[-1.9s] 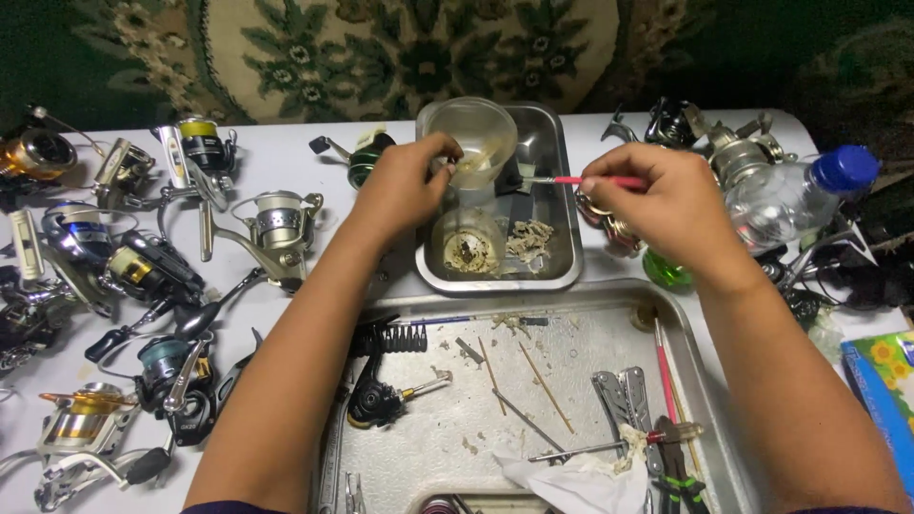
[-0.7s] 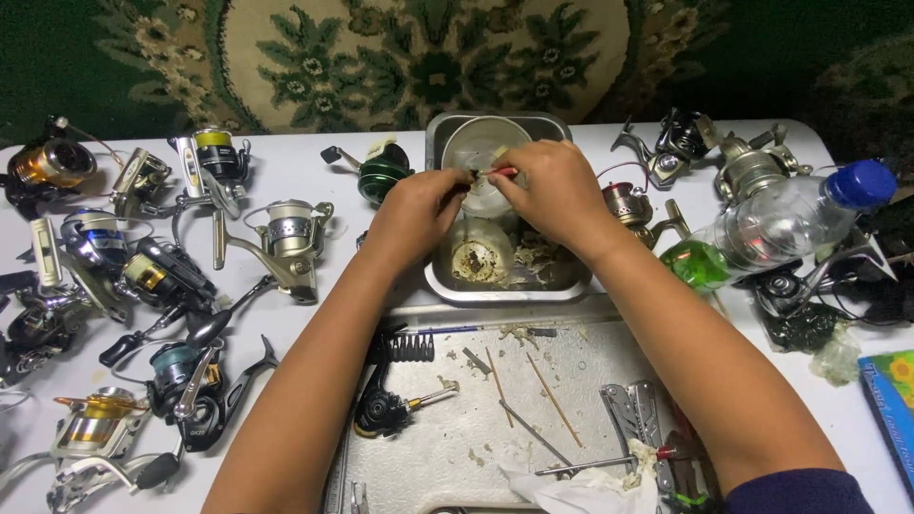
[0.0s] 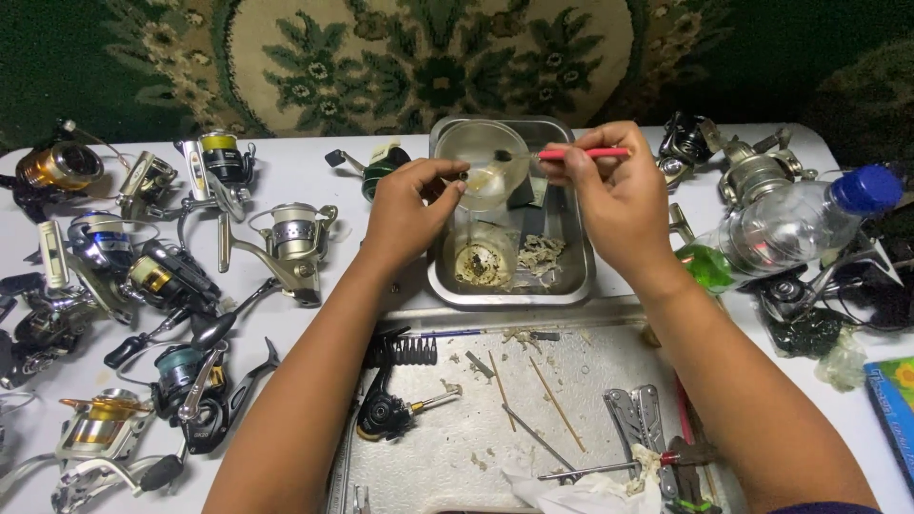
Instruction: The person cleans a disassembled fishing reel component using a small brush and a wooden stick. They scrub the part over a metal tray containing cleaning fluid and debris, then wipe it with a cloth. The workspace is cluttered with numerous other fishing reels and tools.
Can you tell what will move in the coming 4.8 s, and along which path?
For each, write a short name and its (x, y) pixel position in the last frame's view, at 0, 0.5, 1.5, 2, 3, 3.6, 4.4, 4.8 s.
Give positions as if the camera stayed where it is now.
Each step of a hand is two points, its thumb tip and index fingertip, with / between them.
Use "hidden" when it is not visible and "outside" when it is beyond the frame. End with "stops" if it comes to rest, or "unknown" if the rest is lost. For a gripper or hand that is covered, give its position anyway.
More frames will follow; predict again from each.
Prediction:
small red-handled brush: (563, 154) (563, 189) (543, 223) (548, 215) (547, 223) (552, 223) (546, 234) (532, 243)
small metal reel bearing: (463, 177) (480, 205) (479, 215) (478, 216) (477, 218) (482, 218) (475, 215) (472, 216)
left hand: (459, 184)/(464, 166) (475, 217)/(481, 191) (471, 218)/(483, 208) (472, 225)/(477, 206) (476, 231)/(479, 201) (479, 225)/(481, 199) (466, 219)/(479, 211) (465, 222)/(475, 211)
right hand: (576, 153)/(583, 144) (545, 194)/(559, 186) (522, 233)/(530, 230) (532, 219)/(541, 216) (524, 229)/(539, 224) (532, 226)/(540, 231) (533, 237)/(529, 247) (524, 251)/(524, 261)

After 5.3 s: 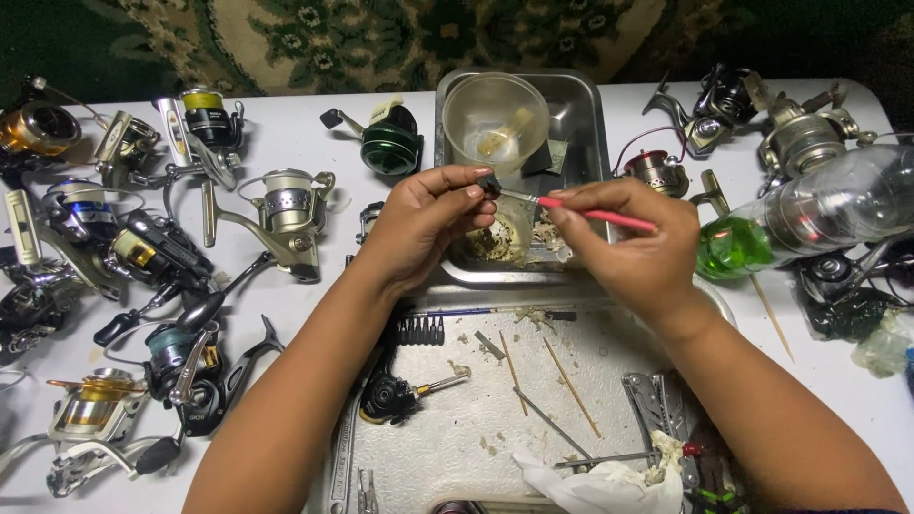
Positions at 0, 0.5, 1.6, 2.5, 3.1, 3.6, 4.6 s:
left hand: (479, 194)/(488, 177) (475, 189)/(485, 175) (471, 185)/(479, 166) (478, 195)/(486, 173) (481, 199)/(489, 177) (481, 201)/(489, 179) (479, 207)/(477, 158)
right hand: (554, 221)/(567, 216) (551, 212)/(572, 211) (562, 193)/(549, 192) (552, 205)/(556, 198) (547, 214)/(554, 203) (547, 214)/(558, 213) (552, 210)/(544, 200)

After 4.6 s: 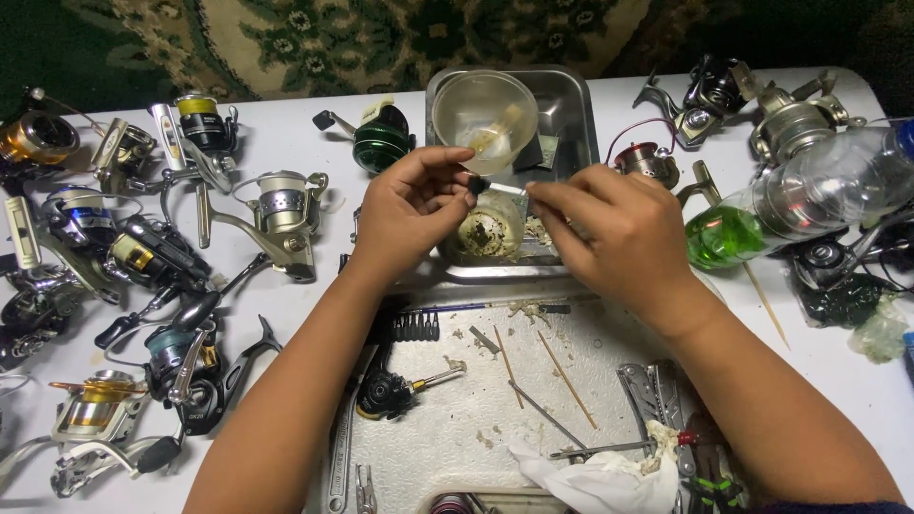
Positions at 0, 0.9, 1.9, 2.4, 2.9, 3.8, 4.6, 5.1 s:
small red-handled brush: (531, 193) (576, 233) (535, 238) stops
small metal reel bearing: (471, 187) (472, 191) (473, 183) (485, 185) (497, 199) (504, 194) (518, 194) (521, 205)
small scrap of wiping cloth: hidden hidden hidden (480, 176) (502, 187) (507, 189) (526, 205) (525, 208)
left hand: (470, 202)/(467, 153) (469, 201)/(473, 181) (466, 188)/(473, 169) (479, 182)/(485, 164) (493, 195)/(494, 179) (504, 200)/(493, 172) (513, 198)/(506, 175) (516, 211)/(521, 190)
right hand: (541, 202)/(533, 193) (580, 237)/(578, 230) (551, 221)/(550, 218) (500, 185)/(487, 181) (509, 202)/(502, 190) (510, 212)/(510, 184) (529, 205)/(523, 193) (525, 214)/(525, 200)

